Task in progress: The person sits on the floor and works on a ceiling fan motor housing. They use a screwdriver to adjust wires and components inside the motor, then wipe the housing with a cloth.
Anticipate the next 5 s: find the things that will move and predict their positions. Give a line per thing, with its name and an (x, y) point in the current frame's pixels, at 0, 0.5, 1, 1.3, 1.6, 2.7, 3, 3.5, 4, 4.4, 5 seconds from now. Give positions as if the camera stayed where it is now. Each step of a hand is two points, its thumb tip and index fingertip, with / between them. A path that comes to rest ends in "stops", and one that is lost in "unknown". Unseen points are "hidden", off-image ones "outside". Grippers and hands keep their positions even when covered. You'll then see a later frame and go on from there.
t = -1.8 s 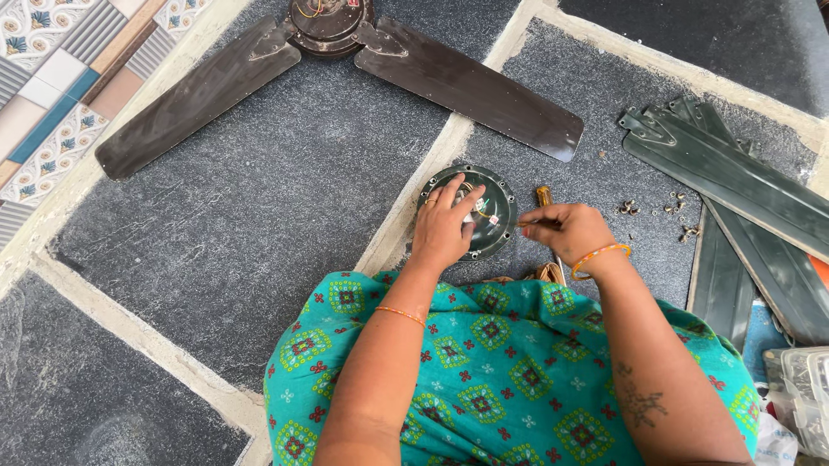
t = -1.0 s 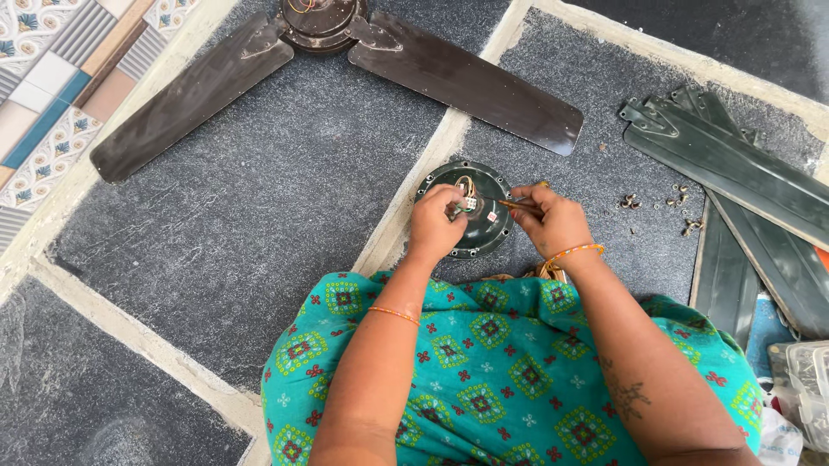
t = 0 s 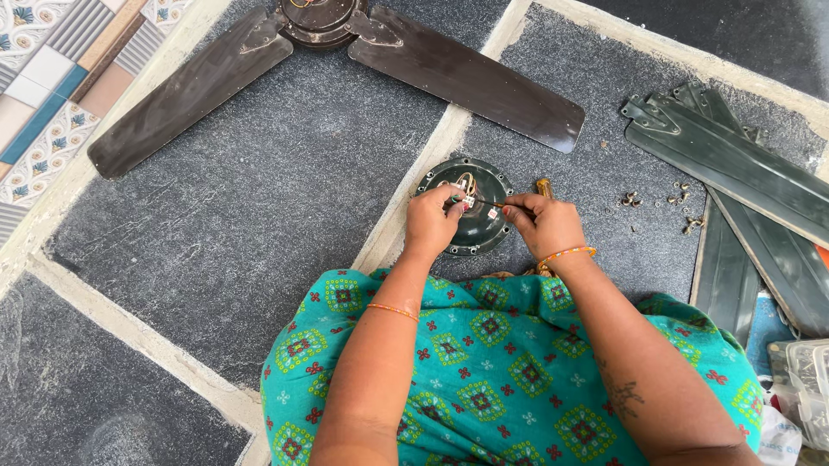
small brown-handled screwdriver: (508, 205) (507, 205) (502, 207) (495, 206) (490, 205) (495, 206) (503, 206) stops
right hand: (505, 211)/(507, 202) (502, 212)/(506, 202) (501, 213)/(502, 205) (496, 215)/(495, 206) (494, 216)/(490, 206) (495, 213)/(499, 206) (504, 210)/(509, 203) (503, 207)/(505, 202) (506, 213)/(506, 199) (498, 213)/(511, 205) (508, 210)/(508, 197)

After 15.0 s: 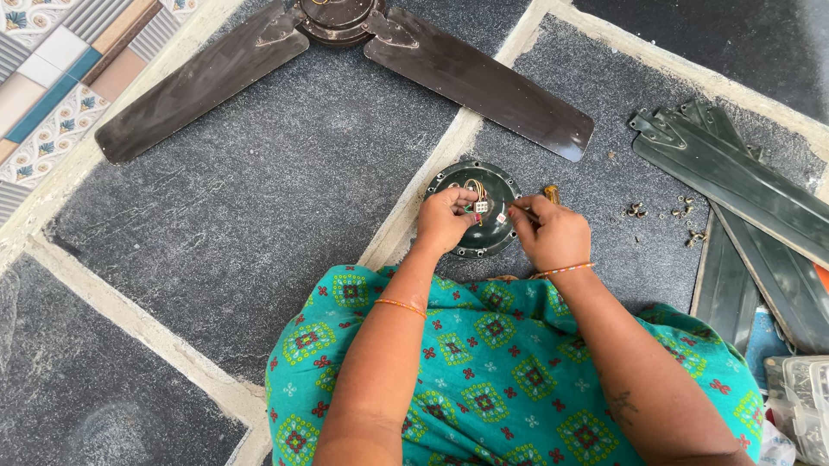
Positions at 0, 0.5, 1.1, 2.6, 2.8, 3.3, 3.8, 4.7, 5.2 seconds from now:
small brown-handled screwdriver: (525, 211) (514, 208) (519, 214) (519, 205) (519, 205) (523, 205) hidden hidden (541, 194)
white terminal block with wires: (481, 206) (483, 206) (491, 202) (499, 196) (497, 194) (493, 193) (491, 185) (496, 187) (502, 192)
silver cylindrical capacitor: hidden hidden (483, 223) (490, 213) (495, 216) (502, 217) (504, 216) (513, 216) (516, 213)
left hand: (479, 218)/(477, 198) (475, 218)/(476, 199) (475, 203)/(469, 190) (499, 215)/(489, 206) (492, 208)/(488, 203) (486, 200)/(483, 198) stops
right hand: (512, 211)/(518, 205) (506, 218)/(504, 205) (505, 215)/(508, 215) (496, 229)/(505, 209) (494, 229)/(506, 211) (494, 231)/(511, 210) (510, 224)/(515, 217) (519, 228)/(525, 218) (517, 229)/(532, 211)

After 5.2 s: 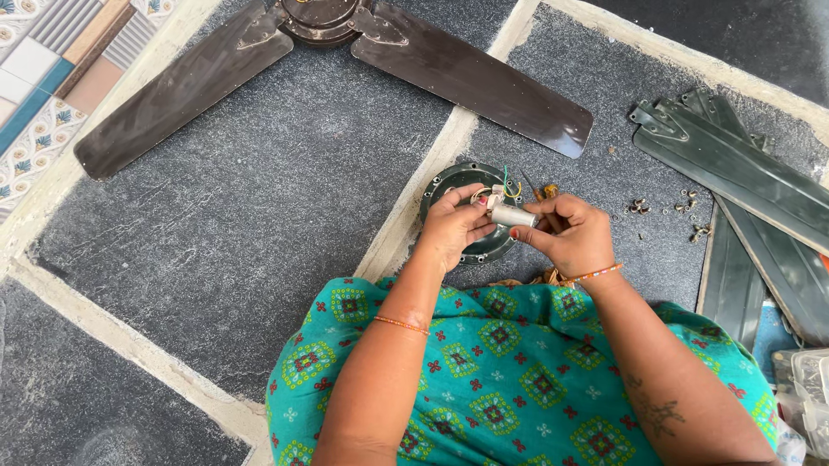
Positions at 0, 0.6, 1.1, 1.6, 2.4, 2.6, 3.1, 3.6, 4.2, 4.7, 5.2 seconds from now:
small brown-handled screwdriver: (539, 198) hidden hidden hidden (538, 225) stops
white terminal block with wires: (497, 193) (497, 190) (495, 191) (472, 188) (448, 196) stops
tan cloth: (549, 277) (549, 277) (549, 277) (549, 277) (549, 277) (497, 289) (488, 263) (491, 275) (554, 267) (555, 262) (529, 281)
left hand: (483, 202)/(484, 188) (491, 206)/(487, 178) (493, 212)/(495, 179) (460, 207)/(458, 174) (422, 213)/(418, 188) (422, 217)/(421, 193) (437, 224)/(427, 184) (436, 225)/(424, 185) (438, 226)/(426, 183) stops
right hand: (515, 233)/(529, 213) (531, 211)/(538, 207) (526, 219)/(532, 216) (537, 217)/(548, 201) (508, 276)/(514, 268) (497, 296)/(509, 280) (495, 267)/(502, 257) (476, 314)/(485, 302) (569, 268)/(578, 248) (518, 277)/(513, 254) (492, 318)/(484, 309)

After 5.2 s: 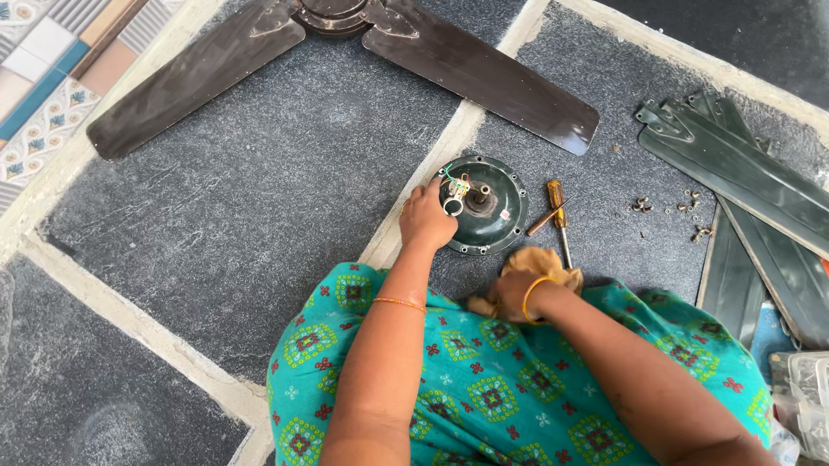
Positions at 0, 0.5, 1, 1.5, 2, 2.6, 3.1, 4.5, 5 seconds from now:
white terminal block with wires: (459, 188) (462, 195) hidden hidden hidden hidden (446, 200) (527, 194) (500, 196)
silver cylindrical capacitor: hidden hidden hidden hidden hidden hidden hidden (549, 181) (519, 224)
tan cloth: (534, 276) (519, 209) (514, 251) (512, 225) (503, 264) (533, 270) (322, 206) (252, 210) (266, 215)
left hand: (449, 219)/(436, 177) (483, 224)/(451, 156) (482, 207)/(483, 171) (477, 207)/(491, 186) (489, 205)/(489, 170) (482, 222)/(496, 175) (339, 171)/(298, 143) (353, 148)/(318, 123) (371, 157)/(338, 126)
right hand: (494, 313)/(487, 304) (518, 208)/(543, 170) (479, 258)/(476, 231) (515, 224)/(516, 196) (496, 247)/(494, 222) (525, 194)/(510, 189) (483, 234)/(486, 211) (543, 201)/(547, 199) (507, 231)/(514, 182)

